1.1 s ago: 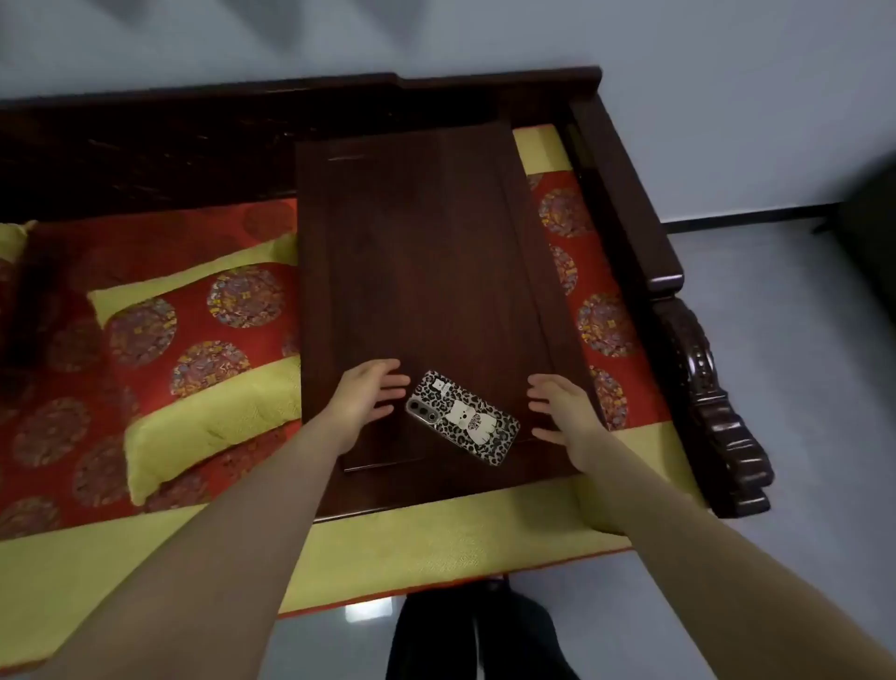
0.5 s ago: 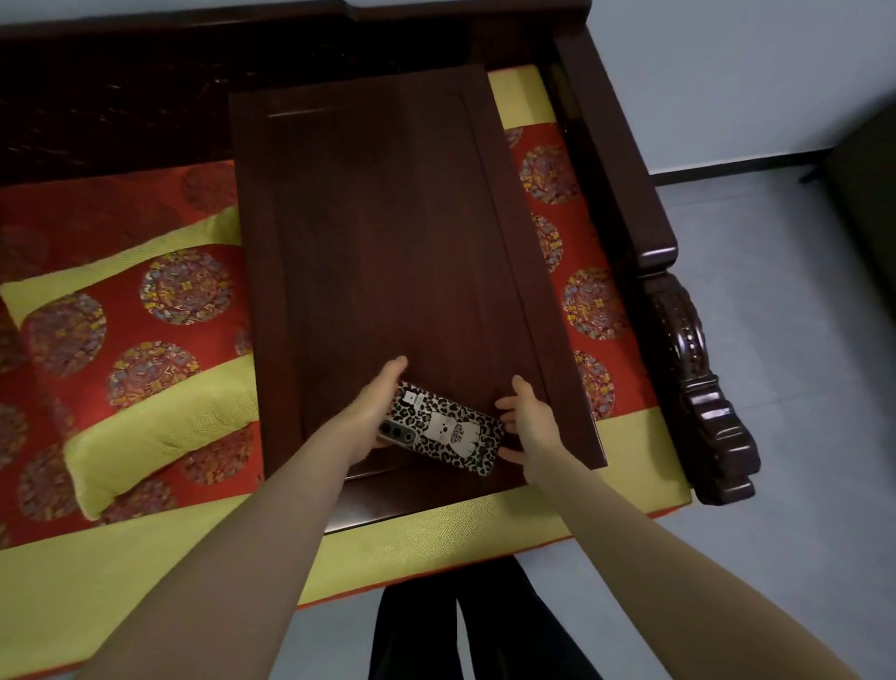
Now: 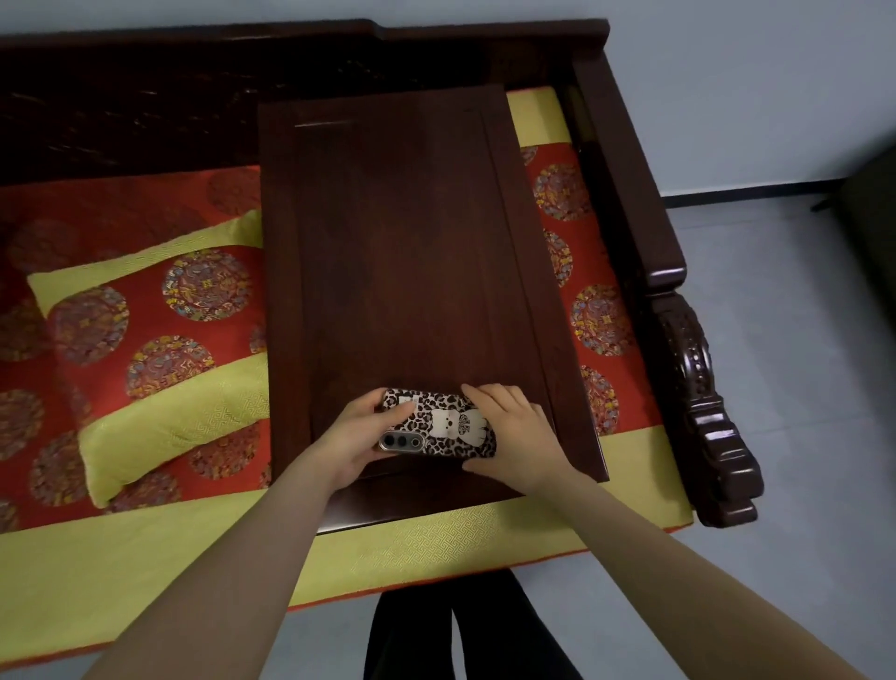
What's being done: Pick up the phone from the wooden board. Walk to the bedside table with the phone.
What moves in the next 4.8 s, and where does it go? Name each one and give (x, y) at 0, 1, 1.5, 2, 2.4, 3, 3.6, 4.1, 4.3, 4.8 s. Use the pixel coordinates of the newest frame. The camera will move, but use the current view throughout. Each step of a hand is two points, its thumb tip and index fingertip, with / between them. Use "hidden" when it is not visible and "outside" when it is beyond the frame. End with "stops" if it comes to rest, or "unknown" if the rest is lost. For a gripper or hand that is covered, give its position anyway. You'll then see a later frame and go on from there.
phone in leopard-print case: (438, 423) outside outside hidden hidden hidden outside outside outside outside
left hand: (416, 406)/(415, 400) outside outside unknown
right hand: (461, 465)/(464, 383) outside outside unknown

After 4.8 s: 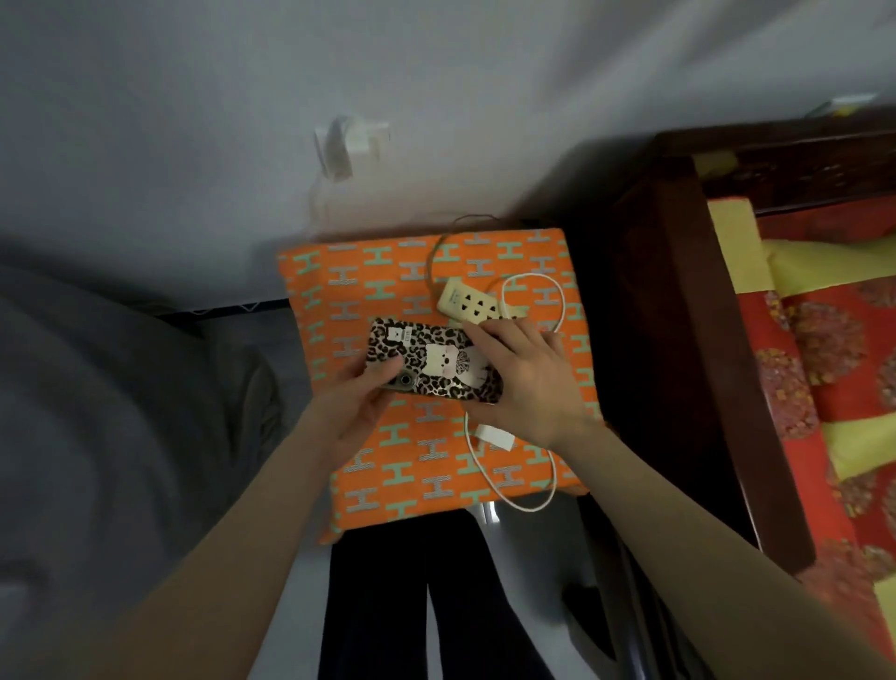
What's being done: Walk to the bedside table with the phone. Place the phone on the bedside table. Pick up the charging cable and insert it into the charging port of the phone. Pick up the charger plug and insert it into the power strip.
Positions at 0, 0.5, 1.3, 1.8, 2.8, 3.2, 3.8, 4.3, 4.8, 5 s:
phone in leopard-print case: (434, 360) (355, 369) (368, 363) (388, 362) (398, 365) (404, 368) (384, 386) (414, 394) stops
white charging cable: (479, 470) (479, 470) (489, 378) (493, 353) (489, 360) (487, 360) (489, 367) stops
white charger plug: (494, 436) (494, 436) (494, 436) (494, 436) (494, 436) (494, 436) (494, 436) (504, 421) (535, 307) (504, 299)
left hand: (401, 366)/(405, 352) (324, 360)/(324, 351) (340, 350)/(337, 343) (356, 342)/(374, 346) (361, 349)/(381, 341) (369, 350)/(378, 344) (372, 378)/(360, 365) (406, 379)/(361, 370) (464, 324)/(476, 280) (455, 325)/(465, 289)
right hand: (457, 403)/(469, 325) (505, 367)/(506, 374) (507, 383)/(512, 381) (483, 355)/(469, 387) (471, 374)/(469, 386) (476, 381)/(475, 391) (454, 417)/(459, 433) (482, 409)/(517, 395) (530, 315)/(541, 296) (505, 313)/(512, 288)

